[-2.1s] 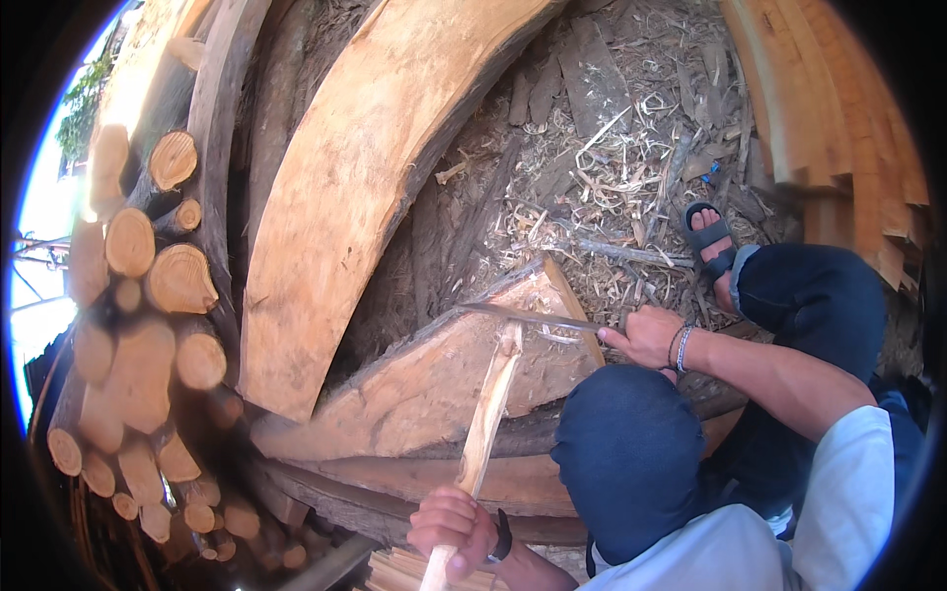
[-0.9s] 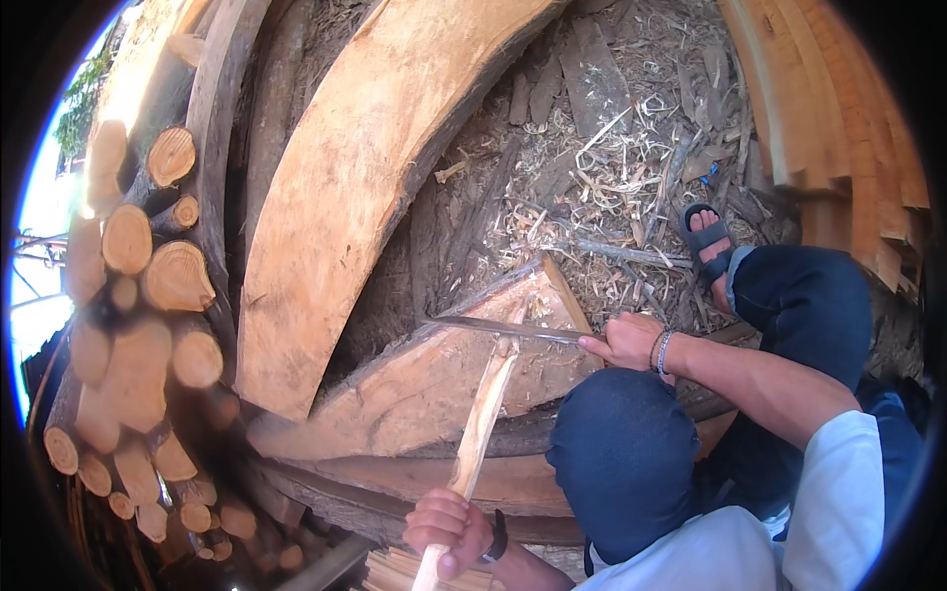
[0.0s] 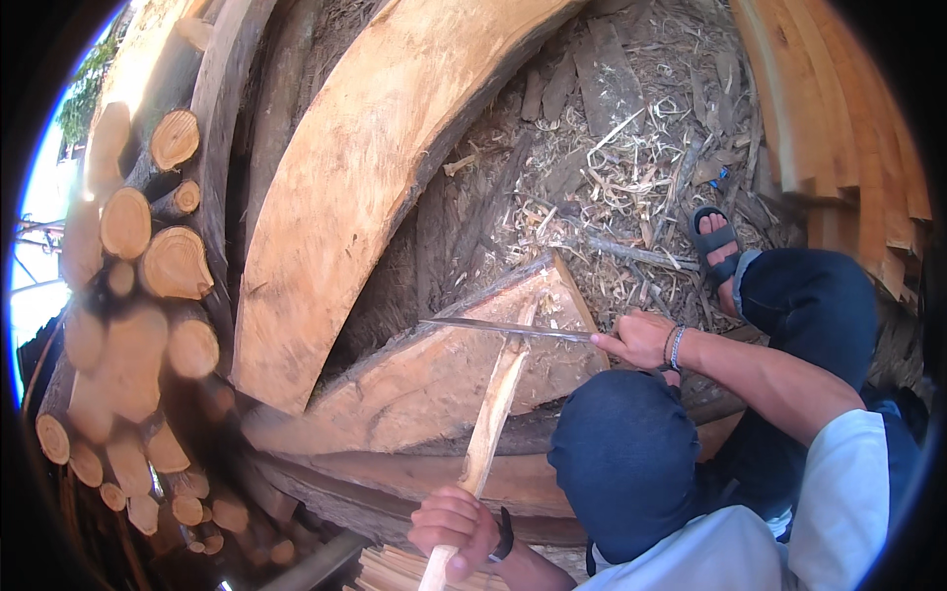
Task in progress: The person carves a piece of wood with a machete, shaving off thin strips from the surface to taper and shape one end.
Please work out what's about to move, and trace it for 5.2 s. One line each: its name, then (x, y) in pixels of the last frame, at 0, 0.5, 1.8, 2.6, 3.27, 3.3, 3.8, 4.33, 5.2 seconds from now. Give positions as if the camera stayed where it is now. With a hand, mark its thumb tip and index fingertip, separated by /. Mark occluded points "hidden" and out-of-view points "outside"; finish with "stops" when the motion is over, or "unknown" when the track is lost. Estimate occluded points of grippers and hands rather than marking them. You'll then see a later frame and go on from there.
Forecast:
machete with wooden handle: (540, 332) (534, 330) (546, 312) (545, 324) (550, 324) (562, 314) (562, 325) (568, 314) (584, 305)
right hand: (592, 337)/(637, 351) (585, 340)/(632, 352) (593, 325)/(635, 338) (599, 334)/(640, 345) (604, 330)/(644, 343) (606, 325)/(646, 339) (607, 336)/(645, 349) (614, 328)/(654, 341) (632, 319)/(672, 337)

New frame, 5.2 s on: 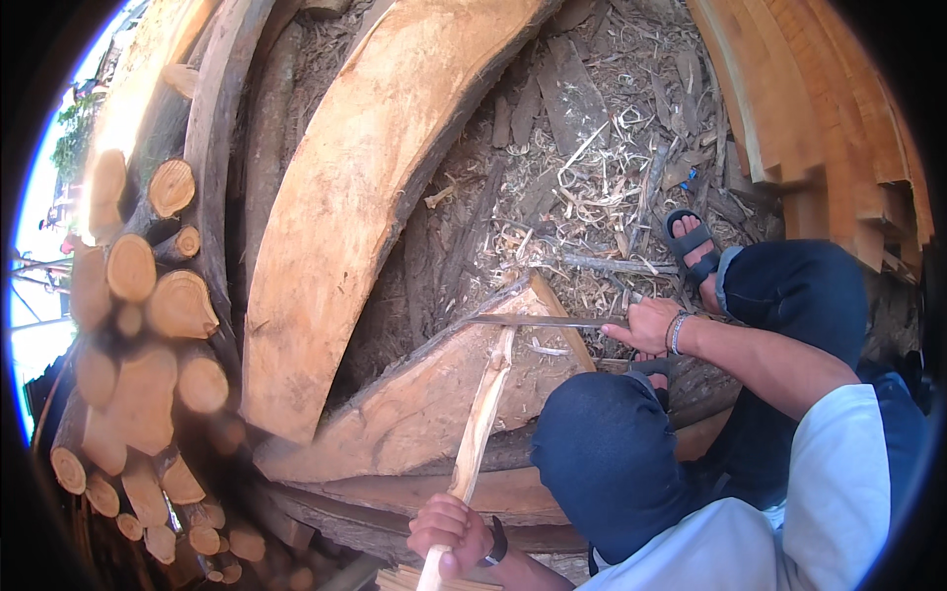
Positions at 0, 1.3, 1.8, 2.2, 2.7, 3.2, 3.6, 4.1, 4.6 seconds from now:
long pale carved wooden stick: (468, 465) (475, 466) (298, 470) (361, 403) (453, 319) (514, 289) (497, 305) (444, 249) (467, 226)
machete with wooden handle: (559, 322) (560, 322) (485, 65) outside outside (560, 0) (525, 12) outside outside
left hand: (451, 550)/(457, 543) (459, 551)/(467, 541) outside/(306, 580) outside/(300, 576) (379, 457)/(395, 419) (486, 376)/(536, 360) (472, 360)/(444, 357) (482, 285)/(478, 291) (514, 242)/(505, 250)
right hand: (605, 331)/(648, 343) (608, 335)/(653, 345) (529, 173)/(568, 200) (587, 54)/(625, 87) (547, 109)/(618, 124) (535, 166)/(596, 155) (518, 189)/(574, 172) (510, 149)/(570, 149) (558, 121)/(615, 121)

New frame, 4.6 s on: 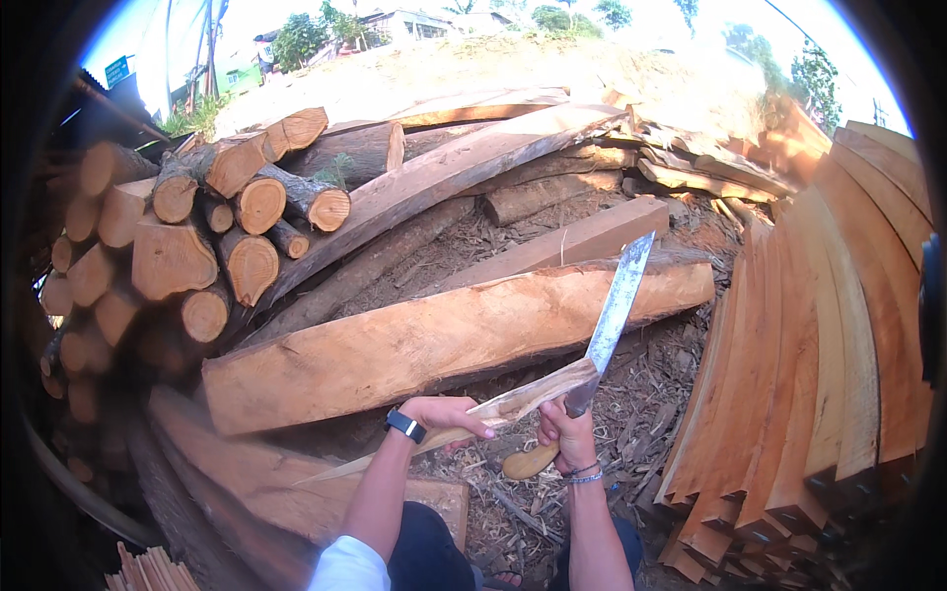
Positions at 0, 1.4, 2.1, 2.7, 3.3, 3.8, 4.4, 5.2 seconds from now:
long pale carved wooden stick: (481, 417) (462, 380) (412, 336) (402, 295) (469, 300) (441, 297) (435, 287) (428, 276)
machete with wooden handle: (607, 332) (614, 367) (565, 389) (561, 370) (610, 354) (604, 348) stops
left hand: (493, 435)/(484, 439) (459, 375)/(465, 375) (427, 343)/(377, 328) (403, 334)/(443, 372) (480, 366)/(494, 379) (451, 357)/(468, 374) (463, 350)/(479, 358) (423, 342)/(458, 378)
right hand: (542, 404)/(564, 416) (568, 391)/(571, 395) (521, 420)/(517, 416) (509, 420)/(525, 435) (551, 400)/(569, 415) (544, 402)/(563, 417) stops

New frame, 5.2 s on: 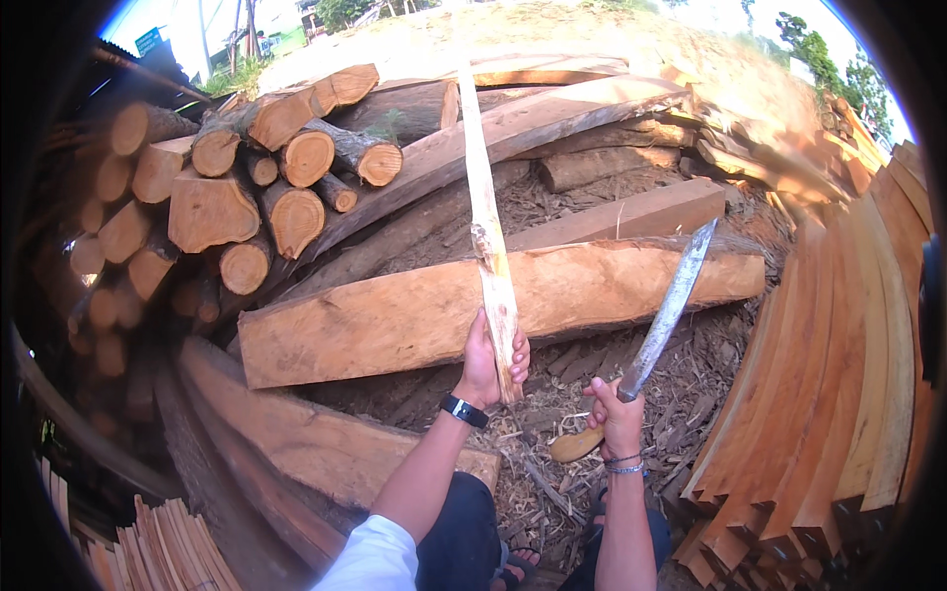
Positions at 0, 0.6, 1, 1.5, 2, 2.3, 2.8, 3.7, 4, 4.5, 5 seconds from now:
long pale carved wooden stick: (487, 236) (486, 237) (520, 233) (529, 236) (525, 236) (518, 248) (588, 225) (564, 215) (536, 201) (446, 262) (473, 332)
machete with wooden handle: (661, 328) (659, 330) (660, 325) (663, 323) (666, 321) (662, 320) (662, 319) (622, 324) (643, 321) (618, 332) (612, 342)
left hand: (477, 306)/(511, 347) (475, 307)/(516, 347) (491, 316)/(527, 348) (503, 326)/(535, 345) (510, 320)/(532, 343) (514, 328)/(523, 341) (551, 349)/(540, 329) (541, 343)/(562, 316) (528, 329)/(560, 296) (444, 299)/(486, 289) (379, 279)/(393, 264)
right hand: (596, 380)/(609, 398) (597, 380)/(607, 398) (595, 380)/(609, 401) (598, 378)/(610, 402) (600, 377)/(610, 400) (597, 379)/(607, 401) (597, 378)/(607, 402) (563, 397)/(591, 410) (571, 392)/(598, 406) (561, 398)/(590, 406) (556, 397)/(586, 409)

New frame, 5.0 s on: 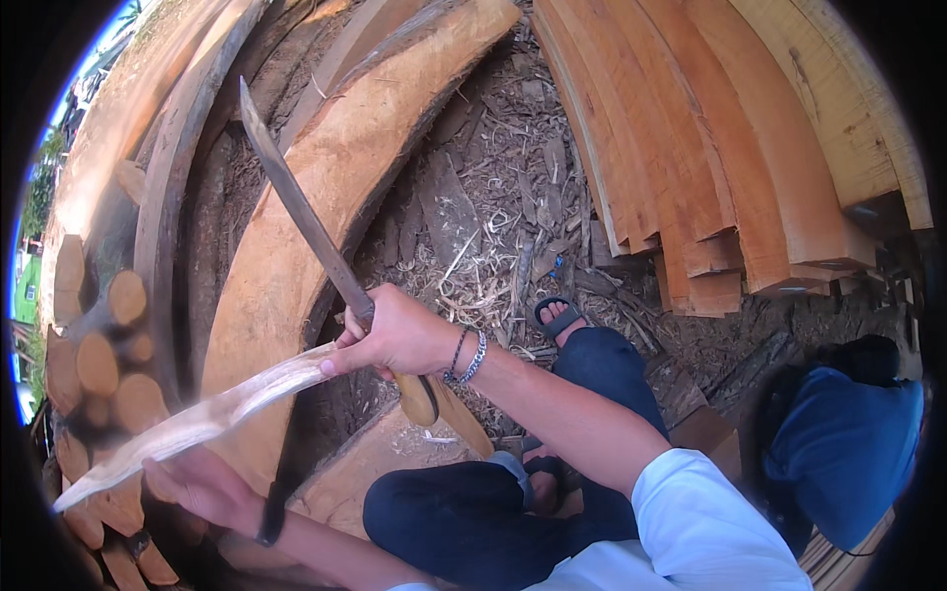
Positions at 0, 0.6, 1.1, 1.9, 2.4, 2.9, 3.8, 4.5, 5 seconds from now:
long pale carved wooden stick: (207, 418) (188, 494) (235, 509) (224, 484) (220, 481) (219, 475) (298, 539) (350, 549) (360, 552)
machete with wooden handle: (323, 248) (342, 246) (319, 313) (353, 370) (361, 365) (372, 352) (412, 437) (406, 449) (403, 443)
left hand: (143, 462)/(142, 427) outside/(119, 556) (175, 542)/(201, 534) (194, 466)/(222, 473) (196, 454)/(226, 466) (188, 458)/(213, 461) (256, 560)/(286, 566) outside outside
right hand: (329, 372)/(375, 340) (329, 334)/(364, 329) (374, 367)/(403, 358) (396, 397)/(420, 390) (406, 395)/(432, 387) (419, 377)/(440, 371) (456, 454)/(487, 466) (456, 457)/(489, 462) (453, 450)/(489, 452)

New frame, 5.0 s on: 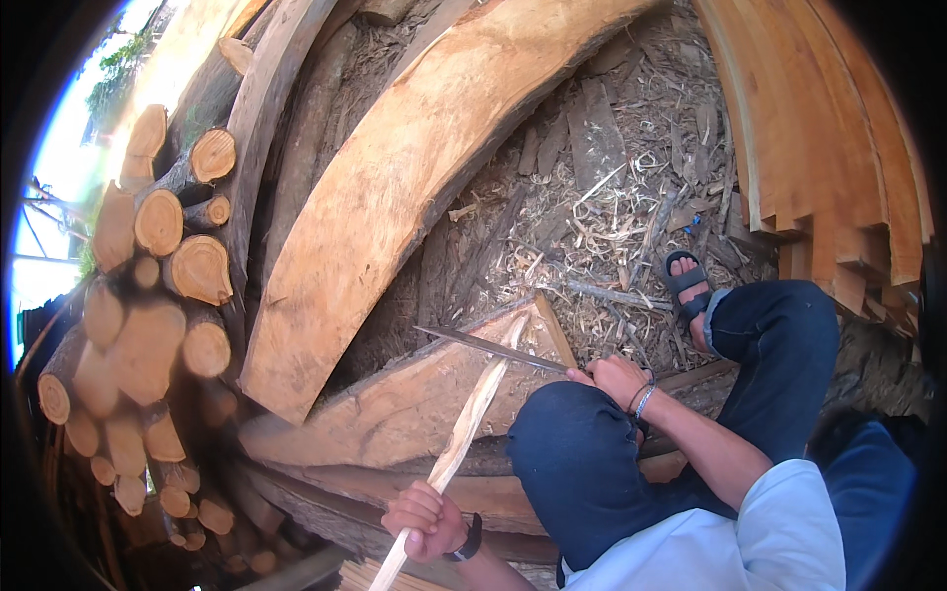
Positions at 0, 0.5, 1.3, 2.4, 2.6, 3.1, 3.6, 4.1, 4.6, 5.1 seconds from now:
long pale carved wooden stick: (445, 465) (448, 463) (441, 462) (436, 458) (434, 460) (431, 458) stops
left hand: (413, 532)/(429, 530) (414, 531)/(430, 532) (394, 528)/(415, 531) (381, 522)/(405, 528) (378, 519)/(402, 527) (372, 514)/(398, 523) stops
right hand: (571, 373)/(599, 388) (565, 374)/(591, 389) (557, 379)/(586, 390) (564, 373)/(588, 388) (558, 375)/(584, 391) (558, 374)/(583, 391) (562, 371)/(586, 390) (560, 375)/(583, 392) (558, 378)/(580, 392) (553, 380)/(581, 390)

